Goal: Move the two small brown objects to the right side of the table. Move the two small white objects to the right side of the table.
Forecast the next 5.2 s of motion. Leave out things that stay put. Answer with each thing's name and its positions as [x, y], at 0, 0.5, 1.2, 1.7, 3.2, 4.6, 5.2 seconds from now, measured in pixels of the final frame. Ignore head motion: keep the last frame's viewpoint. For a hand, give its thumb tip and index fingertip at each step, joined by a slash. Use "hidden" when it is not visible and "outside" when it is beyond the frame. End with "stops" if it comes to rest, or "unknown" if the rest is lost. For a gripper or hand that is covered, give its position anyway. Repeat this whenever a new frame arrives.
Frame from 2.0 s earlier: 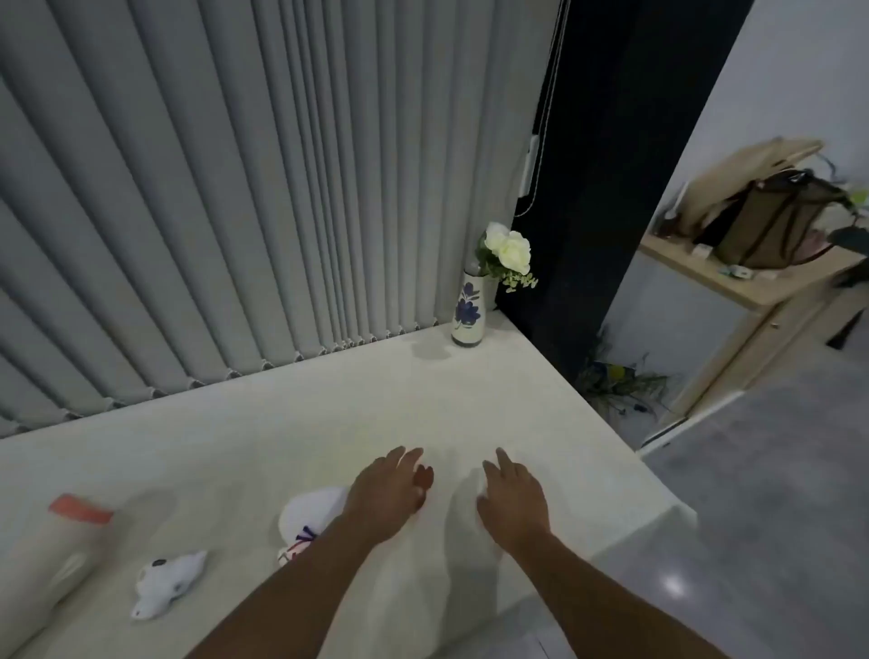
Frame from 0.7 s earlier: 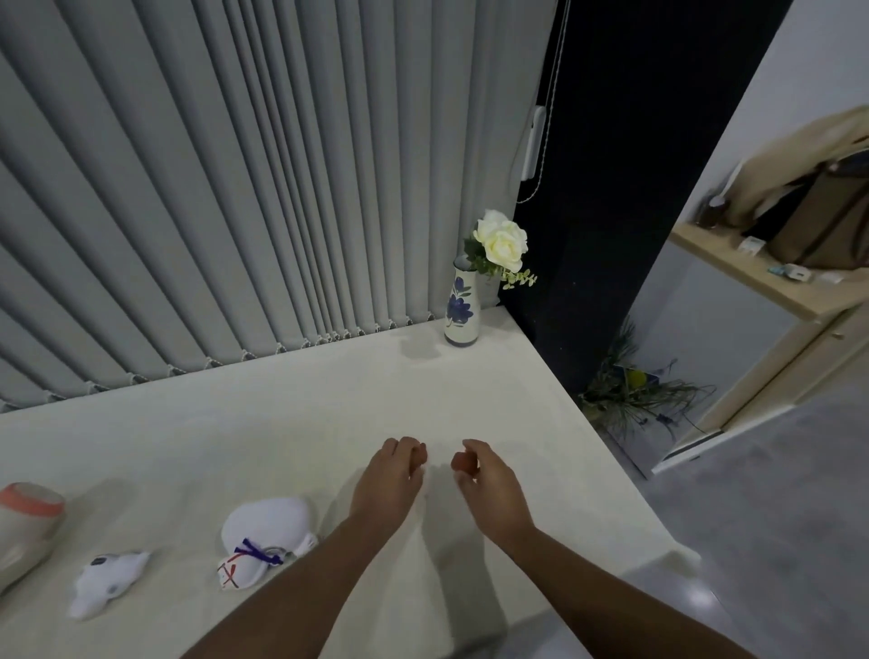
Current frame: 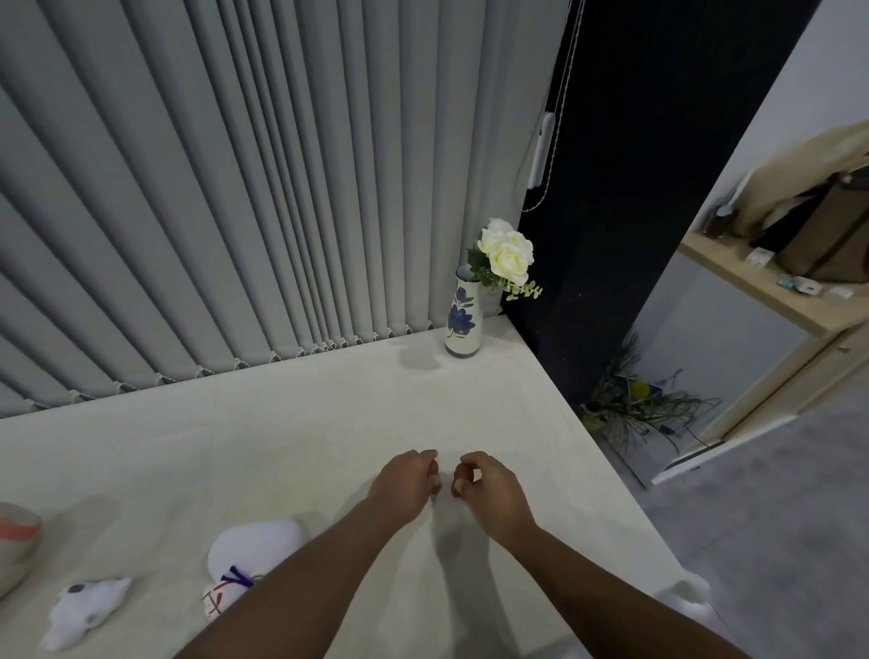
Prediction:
small white spotted figurine: [86, 610] [86, 610] [86, 610] [86, 610] [113, 582] [299, 479] [308, 477]
white cat figurine with purple ribbon: [250, 563] [250, 563] [250, 563] [250, 563] [232, 537] [336, 482] [346, 475]
left hand: [429, 475]/[429, 476] [419, 475]/[440, 469] [409, 499]/[412, 456] [261, 520]/[266, 482] [81, 612]/[95, 564] [288, 480]/[288, 462] [296, 470]/[293, 456]
right hand: [466, 484]/[457, 466] [463, 484]/[457, 467] [462, 482]/[457, 457] [332, 531]/[326, 489] [196, 583]/[221, 547] [330, 488]/[333, 480] [348, 481]/[340, 478]

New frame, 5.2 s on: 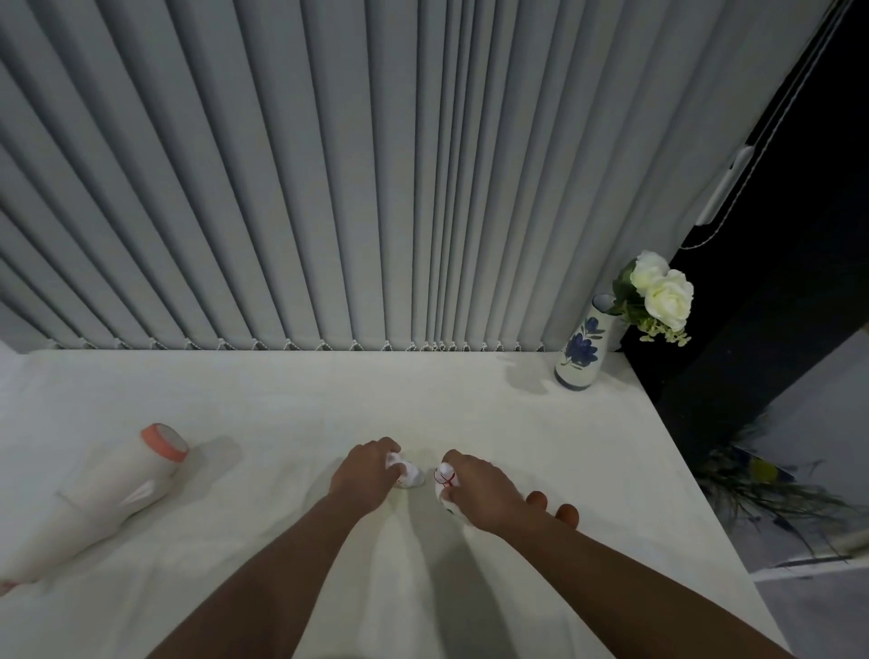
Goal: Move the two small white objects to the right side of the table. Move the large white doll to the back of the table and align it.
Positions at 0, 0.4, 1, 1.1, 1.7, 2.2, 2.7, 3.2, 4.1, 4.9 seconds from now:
white cat figurine with purple ribbon: [447, 482] [448, 482] [481, 492] stops
large white doll with orange base: [98, 507] [98, 507] [98, 507] [98, 507] [89, 500] [113, 499] [116, 481] [120, 462] [136, 418] [197, 392]
left hand: [400, 464]/[397, 448] [394, 475]/[390, 442] [269, 465]/[272, 440] [224, 473]/[228, 446] [23, 506]/[34, 485] [60, 488]/[86, 498] [78, 463]/[94, 472] [69, 453]/[81, 471] [109, 432]/[128, 397] [172, 391]/[188, 382]
right hand: [450, 489]/[445, 485] [446, 488]/[443, 481] [352, 483]/[352, 436] [316, 489]/[319, 441] [68, 555]/[95, 471] [52, 537]/[104, 456] [58, 500]/[139, 429] [115, 421]/[128, 423] [125, 393]/[130, 390] [192, 378]/[185, 356]

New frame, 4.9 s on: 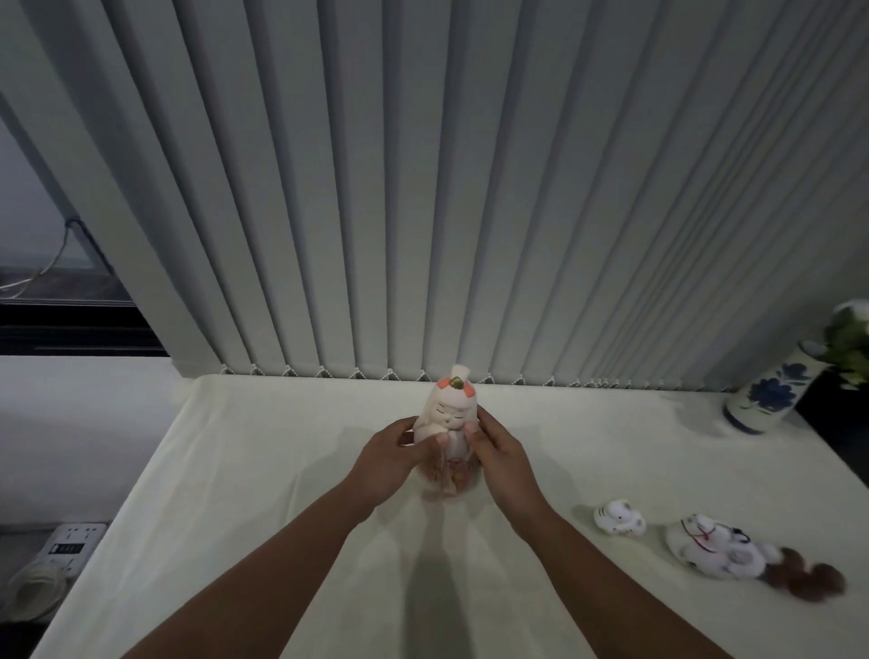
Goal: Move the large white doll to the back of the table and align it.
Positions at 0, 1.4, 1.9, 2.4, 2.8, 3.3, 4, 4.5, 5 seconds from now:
large white doll with orange base: [449, 433] [571, 460] [566, 459] [573, 449] [658, 412] [737, 390] [727, 380] [733, 376] [739, 376]
left hand: [446, 435]/[442, 423] [576, 467]/[563, 447] [560, 495]/[537, 427] [570, 482]/[555, 420] [665, 450]/[634, 389] [746, 425]/[715, 374] [732, 403]/[707, 364] [736, 400]/[713, 361] [737, 396]/[714, 356]
right hand: [468, 423]/[456, 399] [590, 459]/[580, 437] [580, 490]/[577, 435] [591, 469]/[583, 425] [684, 435]/[672, 385] [757, 402]/[750, 365] [748, 392]/[736, 363] [759, 386]/[753, 355] [769, 389]/[754, 370]

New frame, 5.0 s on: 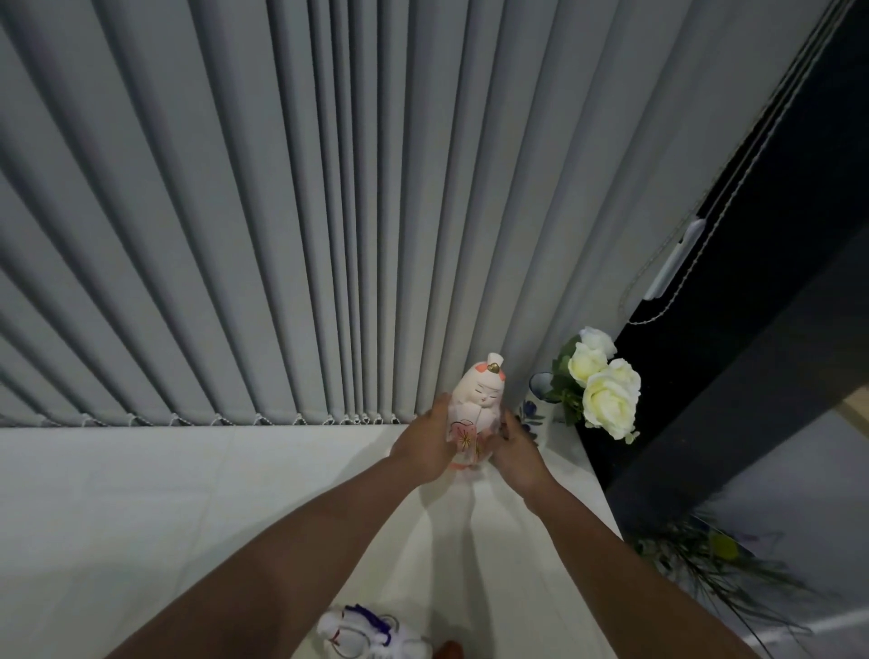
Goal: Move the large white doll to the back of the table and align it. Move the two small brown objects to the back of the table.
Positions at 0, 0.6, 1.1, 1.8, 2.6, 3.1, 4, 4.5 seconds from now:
small brown figurine: [449, 651] [449, 651] outside [468, 643] [531, 524] stops
small brown figurine: outside outside outside outside [566, 519] [568, 519] [569, 524] [565, 526]
left hand: [459, 441]/[449, 392] [446, 584]/[450, 553] outside [464, 654]/[470, 634] [528, 528]/[522, 506] [538, 526]/[529, 512] [534, 529]/[527, 503] [496, 546]/[490, 507]
right hand: [489, 433]/[487, 407] [493, 615]/[488, 546] outside outside/[501, 640] [577, 530]/[563, 507] [573, 522]/[559, 502] [580, 539]/[565, 505] [566, 563]/[544, 541]

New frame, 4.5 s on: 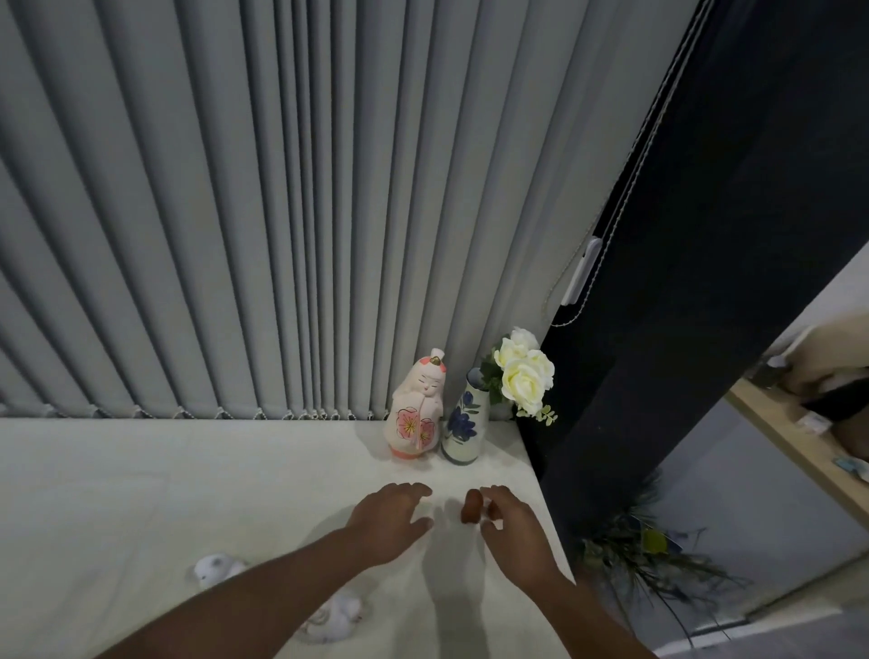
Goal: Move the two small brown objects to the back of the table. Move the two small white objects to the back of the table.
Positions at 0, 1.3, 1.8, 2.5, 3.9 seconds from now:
small white spotted figurine: [219, 571] [242, 581] [249, 567] [343, 490] [346, 465]
white cat figurine with purple ribbon: [333, 617] [230, 617] [232, 608] [353, 489] [367, 460]
left hand: [431, 515]/[429, 485] [222, 594]/[252, 546] [236, 573]/[255, 548] [330, 489]/[345, 474] [337, 467]/[359, 421]
right hand: [491, 528]/[473, 510] [282, 616]/[307, 576] [280, 623]/[309, 573] [379, 523]/[399, 486] [387, 501]/[410, 456]

